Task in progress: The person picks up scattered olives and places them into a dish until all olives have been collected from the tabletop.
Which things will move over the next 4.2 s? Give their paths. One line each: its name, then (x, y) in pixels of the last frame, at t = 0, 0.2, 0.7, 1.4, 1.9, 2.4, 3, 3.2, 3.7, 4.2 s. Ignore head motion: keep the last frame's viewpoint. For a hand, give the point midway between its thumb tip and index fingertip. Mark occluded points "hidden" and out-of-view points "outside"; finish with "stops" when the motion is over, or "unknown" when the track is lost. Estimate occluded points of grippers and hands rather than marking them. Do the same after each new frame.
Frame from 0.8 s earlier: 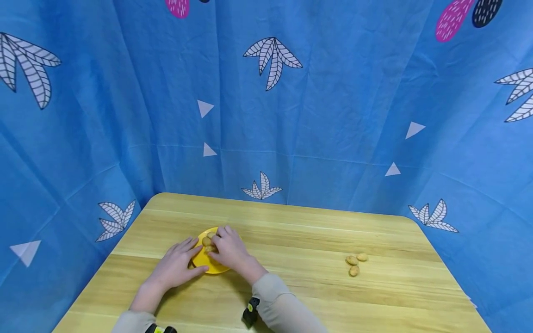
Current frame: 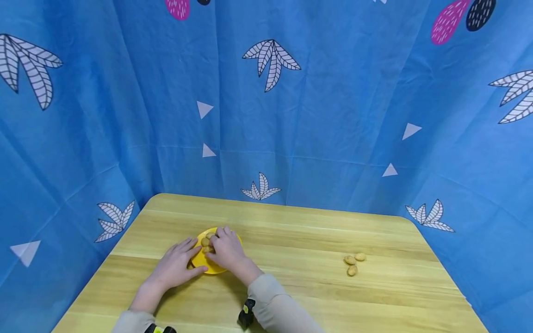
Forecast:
right hand: (212, 250) (212, 251) (215, 249) (240, 240) (260, 239) (285, 238) (325, 243) (337, 247) (352, 254) (354, 264)

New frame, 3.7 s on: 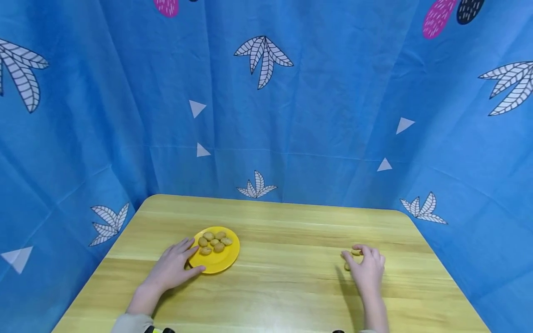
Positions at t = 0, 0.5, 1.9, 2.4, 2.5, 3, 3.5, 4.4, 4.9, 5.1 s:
yellow-brown olive: (347, 266) (348, 266) (345, 258) (325, 252) (319, 251) (292, 254) (267, 252) (240, 248) (233, 249) (231, 250)
right hand: (348, 249) (350, 259) (344, 257) (325, 251) (319, 251) (292, 254) (268, 253) (241, 247) (235, 247) (233, 248)

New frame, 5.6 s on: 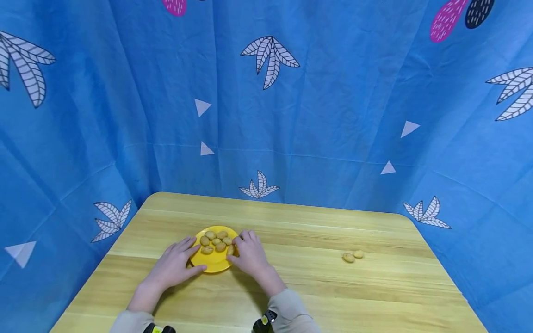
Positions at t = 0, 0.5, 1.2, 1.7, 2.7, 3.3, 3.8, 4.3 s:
right hand: (232, 250) (234, 249) (262, 244) (286, 241) (337, 243) (350, 255) stops

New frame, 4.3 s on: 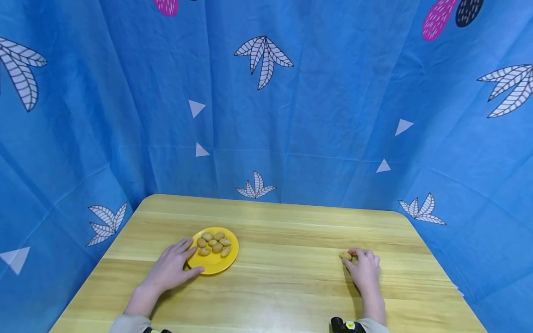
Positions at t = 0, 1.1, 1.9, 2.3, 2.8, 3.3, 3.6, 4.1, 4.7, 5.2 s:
yellow-brown olive: (346, 255) (320, 241) (271, 249) (252, 258) (232, 260) (222, 256) (219, 257) stops
right hand: (347, 254) (320, 240) (273, 249) (254, 257) (234, 260) (225, 255) (221, 256) stops

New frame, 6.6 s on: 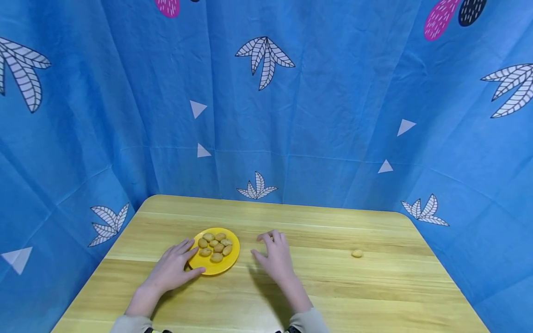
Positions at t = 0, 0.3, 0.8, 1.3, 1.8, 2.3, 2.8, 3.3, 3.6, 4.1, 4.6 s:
right hand: (256, 244) (266, 242) (281, 237) (298, 232) (317, 231) (340, 234) (355, 241) (358, 248) (358, 250) stops

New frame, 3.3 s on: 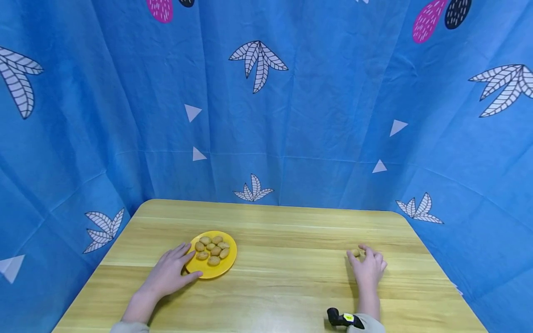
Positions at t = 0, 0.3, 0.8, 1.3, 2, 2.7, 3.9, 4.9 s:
yellow-brown olive: (356, 253) (355, 253) (354, 253) (351, 250) (349, 250) (346, 245) (319, 231) (277, 236)
right hand: (355, 248) (355, 250) (355, 251) (354, 253) (353, 250) (348, 245) (321, 232) (279, 237)

